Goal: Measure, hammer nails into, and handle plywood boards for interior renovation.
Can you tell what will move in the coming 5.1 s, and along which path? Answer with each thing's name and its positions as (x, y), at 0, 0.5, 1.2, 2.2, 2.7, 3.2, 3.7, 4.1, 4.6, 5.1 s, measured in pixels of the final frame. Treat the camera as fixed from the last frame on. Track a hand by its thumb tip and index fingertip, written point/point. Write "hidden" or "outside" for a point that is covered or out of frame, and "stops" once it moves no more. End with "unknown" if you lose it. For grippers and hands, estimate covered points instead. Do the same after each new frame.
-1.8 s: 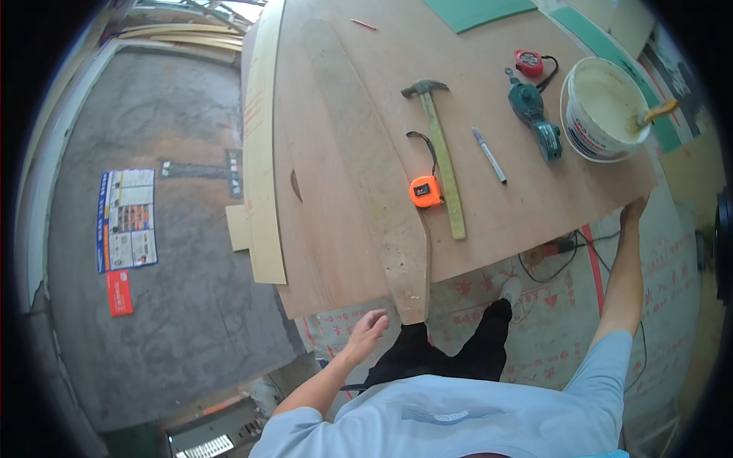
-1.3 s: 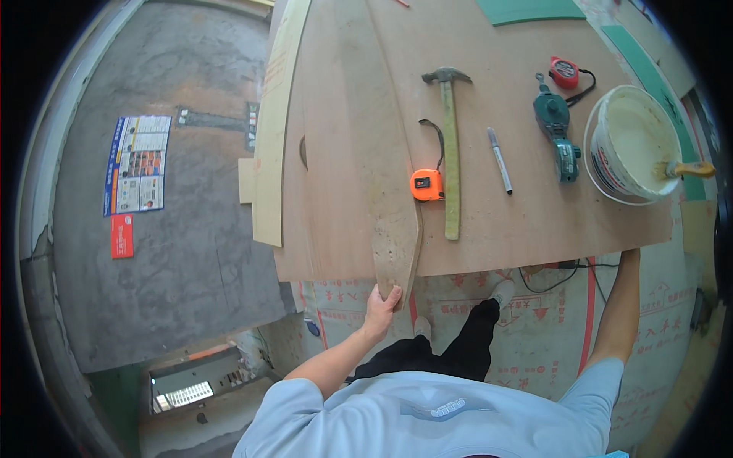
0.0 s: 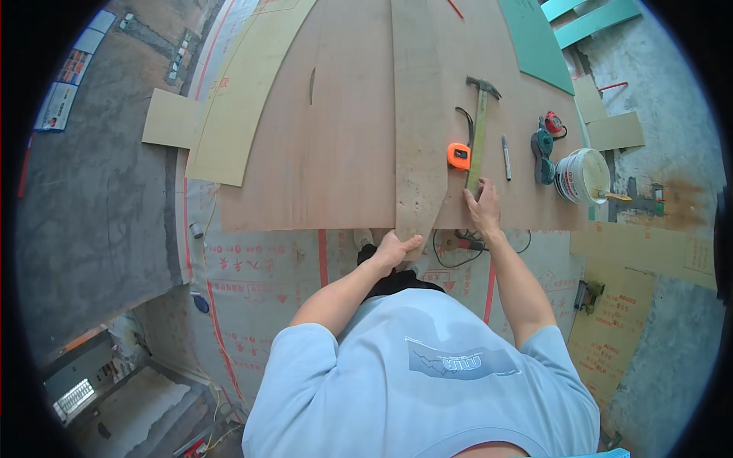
long tapered wooden plank: (418, 103) (428, 104) (424, 96) (432, 75) (389, 92) (370, 101) (371, 99) (335, 114) (309, 118) (313, 123)
claw hammer with yellow-green handle: (479, 135) (500, 121) (419, 197) (424, 184) (510, 198) (497, 185) (446, 193) (517, 102) (404, 19) (386, 10)
left hand: (420, 239)/(414, 233) (423, 245)/(424, 241) (425, 227)/(424, 230) (442, 224)/(443, 230) (384, 205)/(408, 231) (394, 217)/(411, 229) (396, 218)/(411, 229) (317, 279)/(339, 296) (292, 289)/(321, 309) (294, 287)/(325, 311)
right hand: (468, 191)/(481, 182) (502, 166)/(507, 166) (456, 224)/(441, 196) (456, 189)/(417, 187) (493, 253)/(495, 229) (486, 242)/(501, 205) (463, 235)/(468, 199) (487, 177)/(512, 137) (414, 34)/(411, 17) (395, 21)/(392, 8)

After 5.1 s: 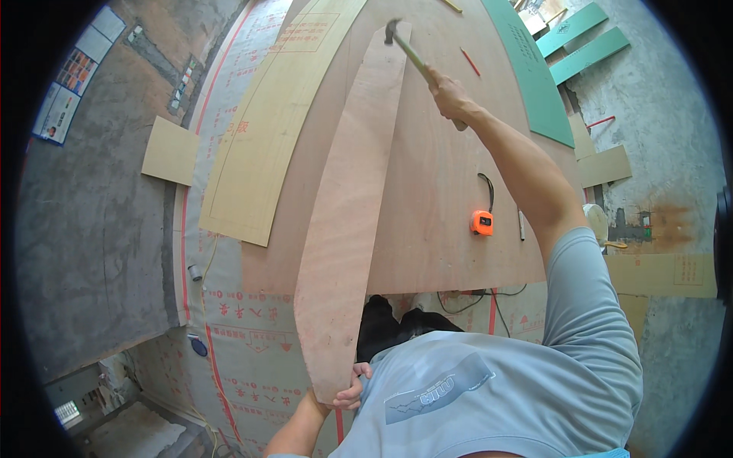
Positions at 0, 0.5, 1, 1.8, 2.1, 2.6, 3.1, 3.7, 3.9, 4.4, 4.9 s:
long tapered wooden plank: (353, 189) (348, 191) (365, 173) (434, 165) (435, 162) (435, 157) (436, 155) (448, 170) stops
claw hammer with yellow-green handle: (421, 69) (419, 73) (548, 179) (538, 215) (537, 228) stops
orange tape measure: (482, 223) (482, 223) (482, 223) (482, 223) (482, 223) (476, 222) (535, 302) (449, 326) (424, 320) (342, 317) (249, 306)
left hand: (335, 352)/(370, 374) (341, 357)/(367, 376) (342, 336)/(374, 350) (421, 287)/(414, 300) (424, 292)/(412, 300) (422, 288)/(413, 297) (424, 279)/(417, 294) (453, 304)/(455, 293) (437, 308)/(433, 295) (358, 309)/(363, 294) (259, 307)/(252, 311)
right hand: (432, 83)/(427, 67) (430, 90)/(425, 69) (535, 217)/(536, 213) (532, 245)/(542, 232) (502, 251)/(515, 229) (478, 232)/(475, 209) (547, 293)/(523, 287) (454, 301)/(445, 306) (435, 304)/(433, 305) (369, 308)/(370, 311) (417, 335)/(414, 342)

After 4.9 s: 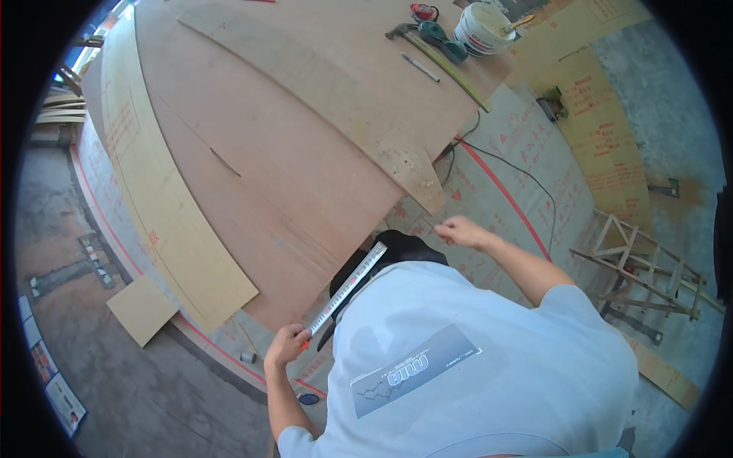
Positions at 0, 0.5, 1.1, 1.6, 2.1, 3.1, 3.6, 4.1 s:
orange tape measure: (300, 340) (321, 357) (295, 380) (269, 388) (268, 385) (239, 373) (202, 332) (193, 331)
red carpenter pencil: hidden hidden hidden hidden hidden hidden (365, 295) (279, 280)
left hand: (308, 333)/(307, 340) (328, 339)/(327, 348) (283, 363)/(292, 367) (254, 374)/(265, 376) (253, 370)/(262, 373) (239, 354)/(244, 360) (210, 322)/(212, 324) (212, 317)/(211, 324)
right hand: (435, 230)/(437, 237) (422, 248)/(418, 244) (421, 262)/(422, 263) (411, 283)/(405, 271) (399, 281)/(397, 271) (430, 267)/(425, 263) (356, 292)/(351, 282) (273, 278)/(268, 269)

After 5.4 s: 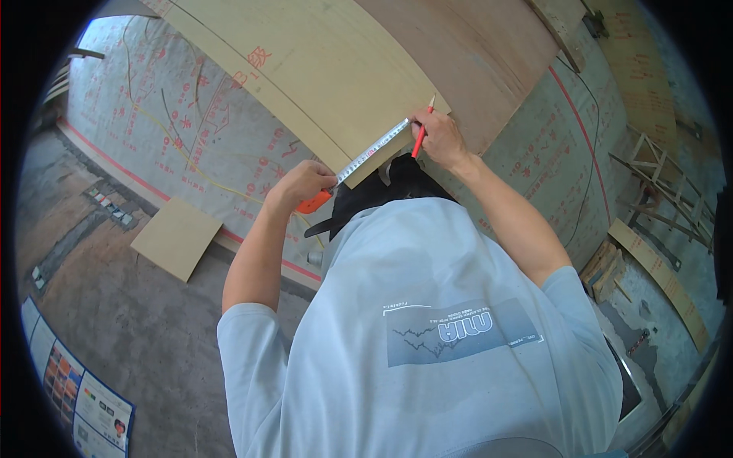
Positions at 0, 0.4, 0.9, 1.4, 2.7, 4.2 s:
orange tape measure: (314, 200) (316, 197) (317, 197) (315, 200) (317, 200) (335, 202)
red carpenter pencil: (423, 129) (421, 127) (421, 126) (448, 129) (434, 133) (457, 110)
left hand: (335, 178)/(332, 185) (334, 178)/(331, 183) (336, 179)/(333, 182) (334, 180)/(328, 187) (337, 179)/(333, 186) (358, 180)/(350, 191)
right hand: (417, 122)/(417, 119) (414, 121)/(414, 117) (415, 120)/(414, 115) (429, 121)/(427, 117) (420, 127)/(420, 125) (447, 111)/(444, 105)

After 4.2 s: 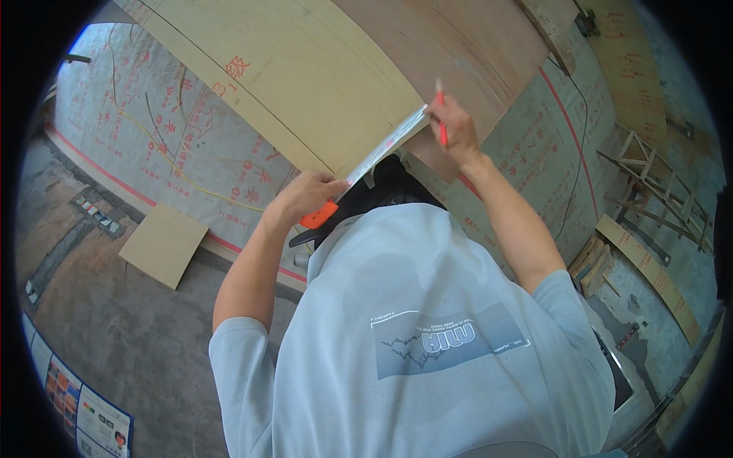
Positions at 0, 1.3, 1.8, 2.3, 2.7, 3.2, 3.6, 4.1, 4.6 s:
long tapered wooden plank: (550, 23) (550, 23) (550, 23) (550, 23) (550, 23) (550, 23) (550, 23) outside outside
orange tape measure: (318, 213) (308, 227) (462, 200) (444, 170) (460, 152) (506, 142) (463, 140) (455, 139) (436, 171)
red carpenter pencil: (442, 117) (447, 109) (562, 82) (563, 24) outside outside stops
left hand: (341, 189)/(333, 201) (320, 206)/(315, 215) (452, 177)/(444, 190) (452, 138)/(454, 147) (461, 123)/(464, 136) (484, 129)/(488, 137) (456, 117)/(452, 117) (445, 115)/(457, 89) (432, 144)/(434, 116)
right hand: (431, 117)/(428, 110) (435, 111)/(433, 106) (540, 82)/(543, 77) (549, 30)/(549, 18) outside (535, 39)/(527, 29) (524, 32)/(519, 32) (528, 33)/(528, 12) (535, 70)/(546, 33)

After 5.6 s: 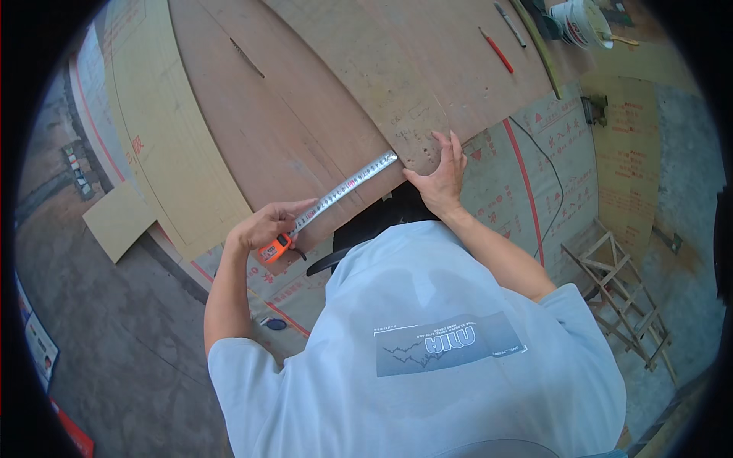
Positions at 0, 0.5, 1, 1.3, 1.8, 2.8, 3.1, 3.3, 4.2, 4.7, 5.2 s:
long tapered wooden plank: (349, 40) (348, 46) (359, 58) (363, 59) (362, 59) (358, 68) (360, 68) (358, 66) (324, 7) stops
claw hammer with yellow-green handle: (538, 40) (538, 40) (538, 40) (538, 40) (538, 40) (538, 40) (538, 40) (538, 40) (533, 25) outside outside
orange tape measure: (274, 248) (283, 247) (282, 246) (288, 243) (288, 240) stops
left hand: (292, 228)/(315, 200) (286, 216)/(315, 193) stops
right hand: (409, 172)/(436, 133) (409, 172)/(436, 137) (388, 157)/(384, 149) (389, 150)/(384, 149) (407, 175)/(431, 128) (406, 178)/(425, 130) (405, 181)/(422, 131) (405, 182)/(422, 132) (544, 76)/(547, 66) (407, 0)/outside outside

